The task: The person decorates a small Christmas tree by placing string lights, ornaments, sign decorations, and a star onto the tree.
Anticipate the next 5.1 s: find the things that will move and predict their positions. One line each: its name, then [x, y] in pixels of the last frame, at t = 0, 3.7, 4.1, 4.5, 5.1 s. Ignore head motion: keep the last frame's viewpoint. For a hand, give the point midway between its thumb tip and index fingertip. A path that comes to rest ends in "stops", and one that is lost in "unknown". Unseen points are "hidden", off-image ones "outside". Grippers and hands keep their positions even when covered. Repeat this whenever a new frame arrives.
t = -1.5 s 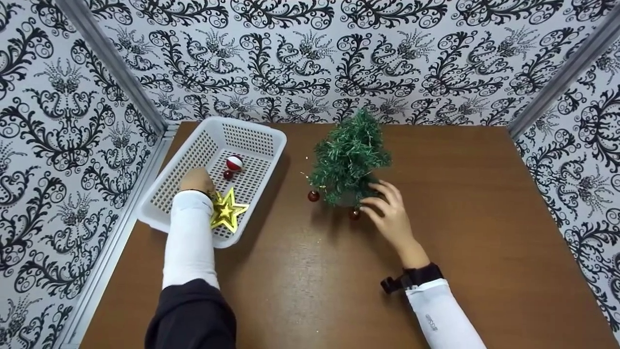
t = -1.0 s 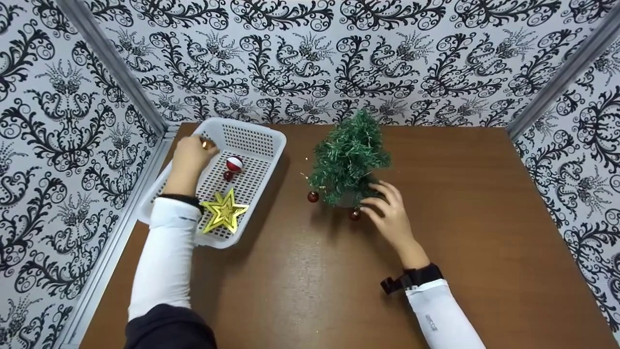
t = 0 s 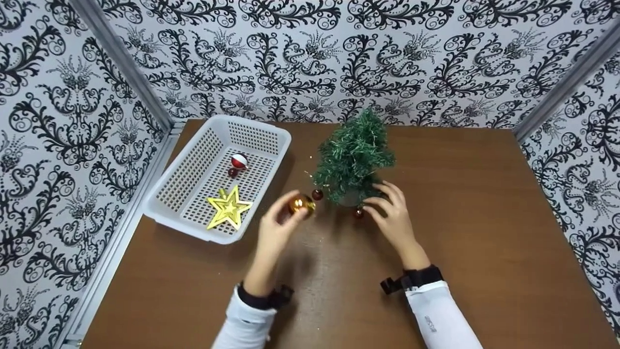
large orange-gold ball ornament: [301, 206] [324, 242] [327, 243] [331, 244] [334, 246]
left hand: [304, 203] [324, 239] [326, 240] [331, 240] [333, 242]
right hand: [367, 206] [381, 200] [399, 216] [358, 244] [345, 252]

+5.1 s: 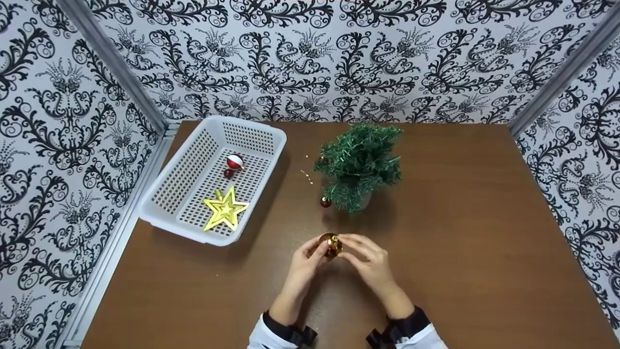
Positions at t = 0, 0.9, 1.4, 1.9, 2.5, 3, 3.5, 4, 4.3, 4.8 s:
large orange-gold ball ornament: [331, 245] [334, 246] [337, 249] [346, 253] [366, 225] [371, 216] [368, 209] stops
left hand: [330, 241] [333, 242] [338, 245] [347, 248] [366, 222] [369, 211] [367, 205] stops
right hand: [342, 251] [348, 249] [359, 244] [361, 238] [368, 201] [370, 189] [371, 183] [371, 182] [370, 186] [371, 193]

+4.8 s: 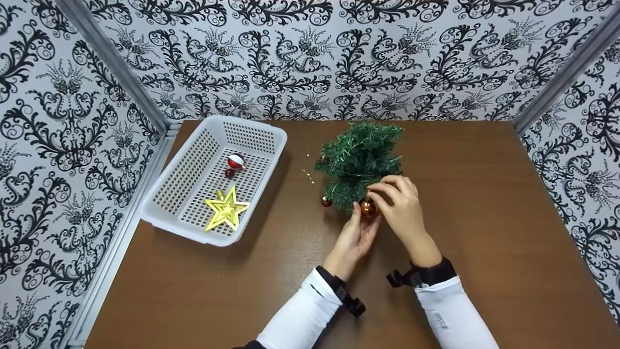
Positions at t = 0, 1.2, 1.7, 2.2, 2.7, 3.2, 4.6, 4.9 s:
red and white ball ornament: [235, 162] [235, 162] [235, 162] [235, 162] [235, 162] hidden [218, 128] [223, 114]
left hand: [365, 203] [369, 219] [308, 210] [225, 143] [231, 142] [247, 158] [228, 129] [233, 112]

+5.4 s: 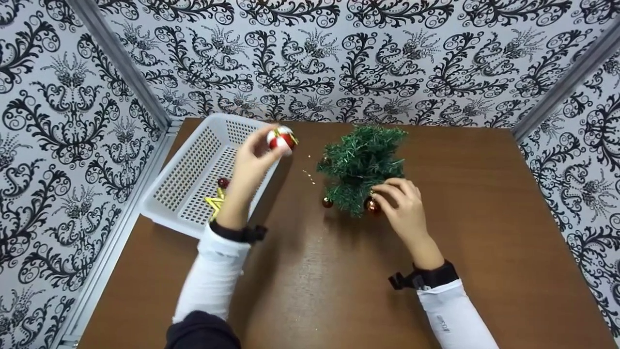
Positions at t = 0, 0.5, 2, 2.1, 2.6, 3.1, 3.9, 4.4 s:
large orange-gold ball ornament: [372, 206] [373, 204] [327, 199] stops
red and white ball ornament: [281, 140] [311, 209] [311, 244] [312, 245] [312, 246] stops
left hand: [284, 140] [314, 208] [313, 244] [313, 244] [314, 245] [317, 246] [322, 248] [318, 243]
right hand: [376, 194] [377, 195] [371, 202] [370, 203] [368, 203] [367, 210] [354, 206] [361, 219]

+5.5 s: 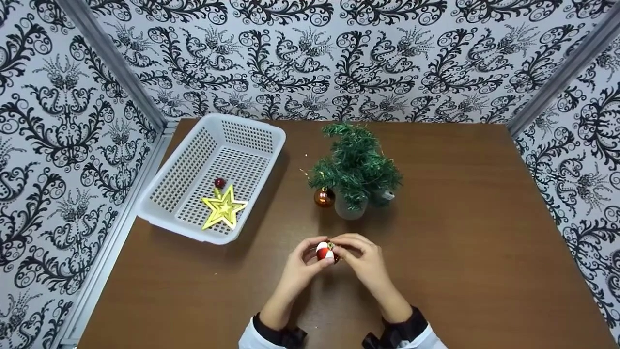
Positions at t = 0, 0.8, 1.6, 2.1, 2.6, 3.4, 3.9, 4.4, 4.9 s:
red and white ball ornament: [327, 253] [329, 253] [351, 243] [358, 229] [355, 221] stops
left hand: [332, 251] [333, 253] [357, 242] [362, 228] [358, 221] [354, 220] [352, 223] [349, 224] [304, 205]
right hand: [335, 247] [346, 243] [362, 224] [365, 207] [364, 206] [364, 212] stops

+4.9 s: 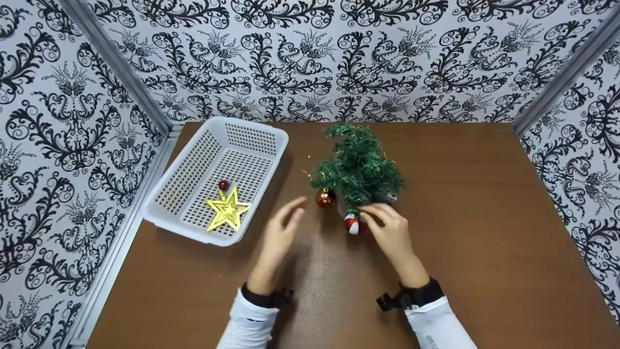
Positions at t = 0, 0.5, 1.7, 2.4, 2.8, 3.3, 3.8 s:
small dark red ball ornament: [224, 185] hidden hidden hidden [231, 153] [250, 149] [279, 183]
left hand: [306, 207] [241, 170] [232, 188] [229, 183] [236, 157] [258, 149] [284, 185]

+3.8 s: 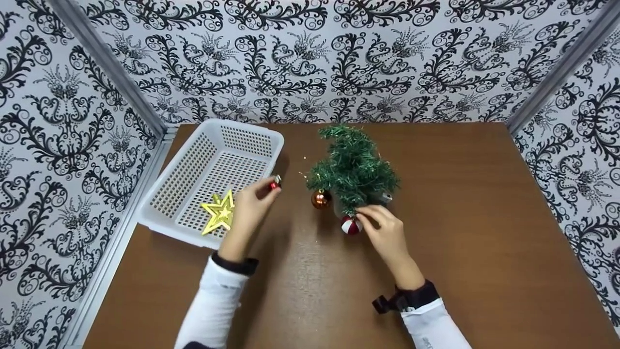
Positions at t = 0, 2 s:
small dark red ball ornament: [274, 184] [295, 240]
left hand: [280, 186] [300, 242]

